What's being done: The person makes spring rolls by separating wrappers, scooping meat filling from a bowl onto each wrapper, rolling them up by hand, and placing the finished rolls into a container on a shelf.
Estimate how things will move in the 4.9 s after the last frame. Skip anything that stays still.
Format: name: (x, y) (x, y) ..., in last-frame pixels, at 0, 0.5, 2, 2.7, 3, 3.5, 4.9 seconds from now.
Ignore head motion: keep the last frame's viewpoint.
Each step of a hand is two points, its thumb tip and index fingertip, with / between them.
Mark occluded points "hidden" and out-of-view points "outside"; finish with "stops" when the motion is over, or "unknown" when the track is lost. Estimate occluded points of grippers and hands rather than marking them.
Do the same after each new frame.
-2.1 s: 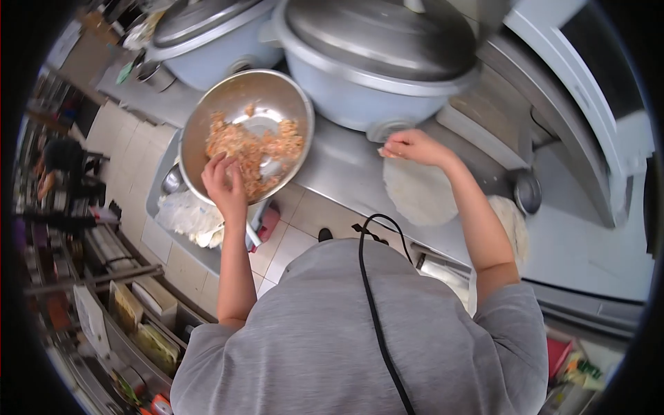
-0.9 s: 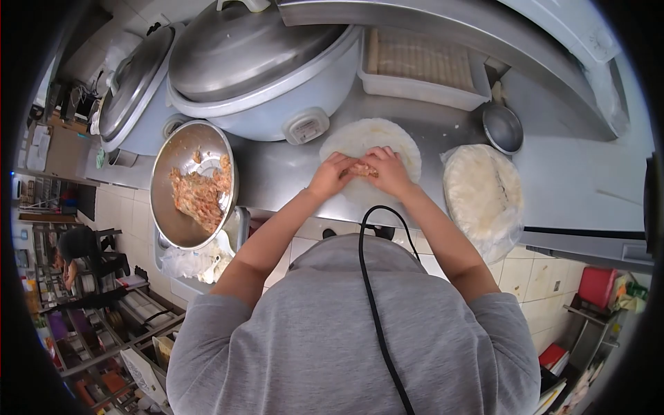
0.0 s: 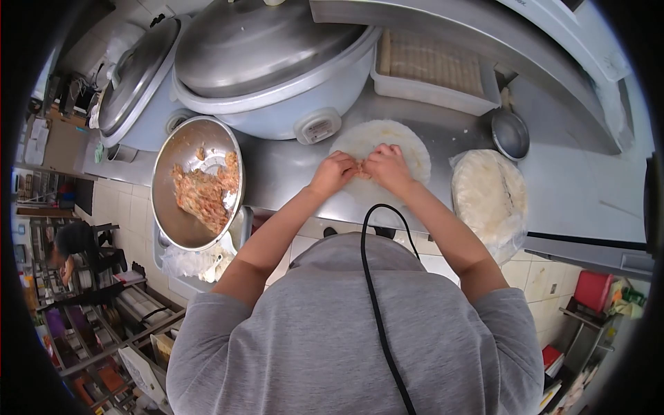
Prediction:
portion of meat filling: (361, 167) (358, 167) (358, 168) (368, 170) (371, 168) (379, 168) (392, 167)
left hand: (354, 173)/(354, 170) (353, 175)/(358, 152) (341, 171)/(343, 165) (360, 168)/(362, 164) (369, 170)/(368, 164) (385, 172)/(385, 165) (403, 170)/(401, 164)
right hand: (370, 172)/(370, 168) (367, 173)/(366, 163) (346, 173)/(348, 164) (366, 171)/(368, 162) (370, 176)/(374, 162) (383, 181)/(386, 164) (399, 178)/(403, 162)

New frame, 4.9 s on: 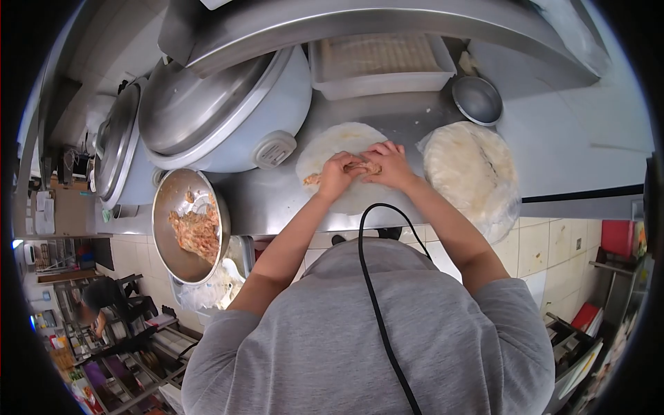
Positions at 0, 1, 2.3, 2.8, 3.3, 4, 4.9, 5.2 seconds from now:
portion of meat filling: (354, 169) (349, 172) (345, 174) (317, 180) (347, 171) (339, 173) (354, 172) (349, 171)
left hand: (363, 169)/(360, 164) (360, 169)/(358, 166) (385, 164)/(385, 160) (360, 143)/(369, 141) (183, 228)/(182, 228) (331, 178)/(326, 174) (367, 172)/(367, 157) (319, 180)/(317, 168)
right hand: (366, 177)/(366, 161) (363, 178)/(363, 165) (393, 164)/(391, 160) (373, 150)/(370, 144) (383, 167)/(381, 161) (331, 180)/(332, 171) (377, 170)/(374, 162) (380, 201)/(377, 194)

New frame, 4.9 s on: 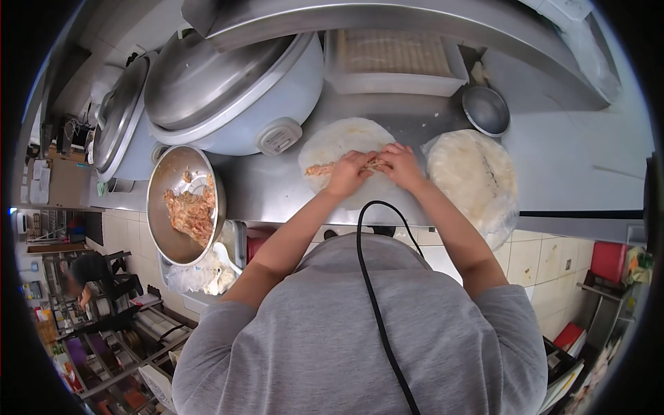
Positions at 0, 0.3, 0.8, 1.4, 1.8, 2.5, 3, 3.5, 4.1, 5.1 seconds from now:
left hand: (370, 169)/(372, 154) (321, 172)/(320, 160) (319, 162)/(313, 163) (343, 174)/(341, 164) (320, 160)/(319, 155) (334, 137)/(333, 135) (336, 137)/(335, 135) (337, 142)/(334, 137) (351, 141)/(332, 126) (319, 179)/(318, 164)
right hand: (380, 168)/(377, 160) (380, 199)/(378, 192) (369, 146)/(372, 139) (355, 164)/(356, 156) (362, 169)/(361, 158) (348, 152)/(347, 149) (330, 176)/(329, 165) (326, 181)/(325, 169) (368, 177)/(369, 164) (383, 171)/(385, 163)

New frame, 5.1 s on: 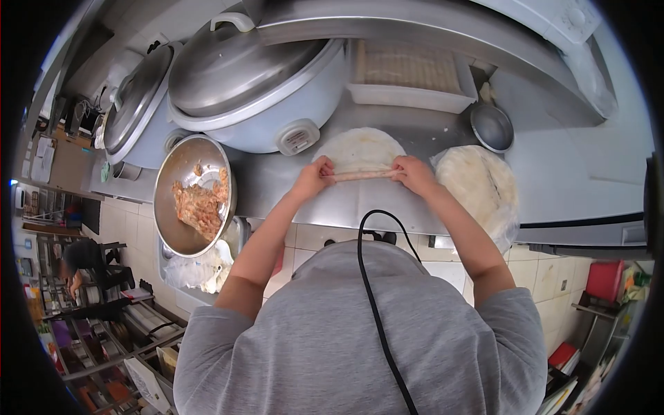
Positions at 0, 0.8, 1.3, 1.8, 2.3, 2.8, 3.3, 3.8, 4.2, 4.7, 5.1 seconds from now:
round spring roll wrapper: (363, 162) (361, 157) (361, 156) (361, 154) (364, 147) (361, 178) (360, 179) (342, 181) (342, 181) (358, 182) (364, 172)
left hand: (332, 183)/(332, 168) (348, 181)/(352, 169) (341, 170)/(346, 155) (359, 178)/(359, 153) (355, 156)/(355, 143) (354, 188)/(356, 176) (335, 186)/(334, 173) (334, 187)/(334, 176) (333, 188)/(331, 178) (345, 204)/(350, 184) (354, 183)/(360, 166)
right hand: (394, 179)/(396, 171) (374, 176)/(371, 170) (382, 172)/(377, 155) (374, 168)/(370, 155) (379, 155)/(377, 146) (461, 130)/(476, 122) (396, 169)/(394, 153) (354, 201)/(334, 171) (350, 200)/(333, 171) (397, 197)/(391, 176) (382, 183)/(377, 170)

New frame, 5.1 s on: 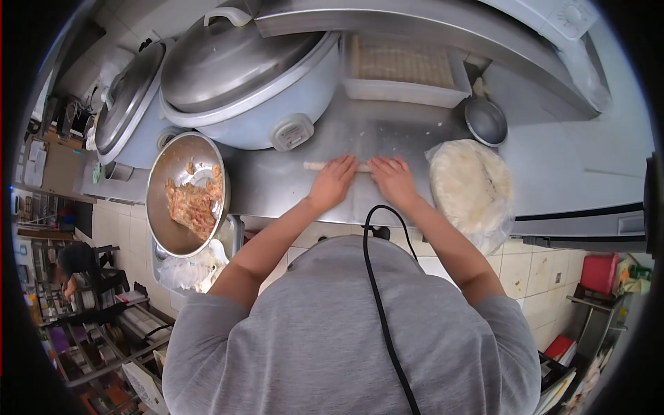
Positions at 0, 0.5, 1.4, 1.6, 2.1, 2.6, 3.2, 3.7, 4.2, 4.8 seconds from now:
round spring roll wrapper: (359, 167) (358, 166) (369, 147) (366, 141) (339, 150) (339, 156) (311, 148) (334, 141) (327, 143) (342, 159)
left hand: (349, 178)/(355, 161) (347, 174)/(353, 161) (385, 158)/(383, 155) (387, 146)/(389, 137) (363, 148)/(367, 150) (363, 156)/(353, 160) (260, 91)/(274, 130) (348, 153)/(330, 107) (348, 143)/(351, 138) (356, 148)/(355, 157)
right hand: (378, 177)/(372, 165) (382, 173)/(374, 164) (374, 143)/(368, 136) (370, 138)/(367, 131) (352, 179)/(358, 139) (339, 199)/(340, 159) (356, 161)/(353, 113) (332, 152)/(323, 139) (331, 141)/(329, 132) (326, 185)/(331, 144)

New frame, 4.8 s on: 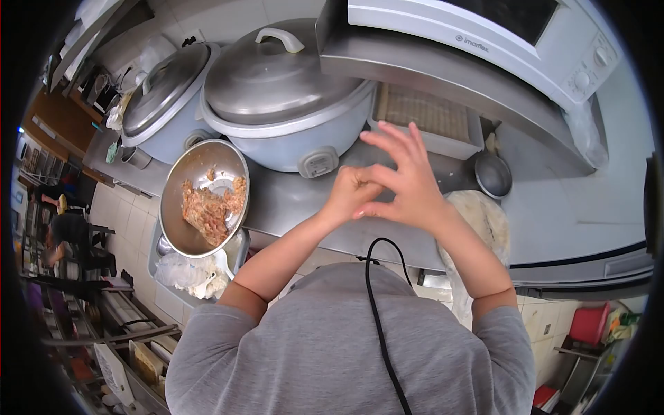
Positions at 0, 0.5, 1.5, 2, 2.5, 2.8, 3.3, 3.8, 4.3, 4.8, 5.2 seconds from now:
round spring roll wrapper: (363, 194) (366, 203) (404, 137) hidden hidden hidden hidden hidden hidden hidden hidden
clear plastic bag of wrappers: (479, 228) (479, 228) (479, 228) (479, 228) (479, 228) (479, 228) (473, 239) (485, 232) (478, 230) (471, 235) (470, 257)
thin stack of round wrappers: hidden hidden hidden hidden hidden hidden hidden hidden (478, 233) (526, 243) (505, 221)
left hand: (383, 187)/(381, 194) (340, 178)/(348, 182) (327, 205)/(326, 200) (327, 204)/(326, 200) (326, 205)/(326, 201) (328, 205)/(327, 202) (435, 223)/(436, 219) (475, 246)/(489, 231) (463, 239)/(475, 242) (463, 217)/(472, 212) (454, 244)/(458, 245)
right hand: (357, 214)/(366, 180) (385, 209)/(385, 193) (404, 123)/(396, 126) (392, 91)/(398, 89) (399, 94)/(407, 87) (467, 165)/(470, 152) (480, 281)/(480, 276) (470, 251)/(470, 250) (479, 233)/(481, 226) (553, 246)/(554, 236) (527, 257)/(521, 247)

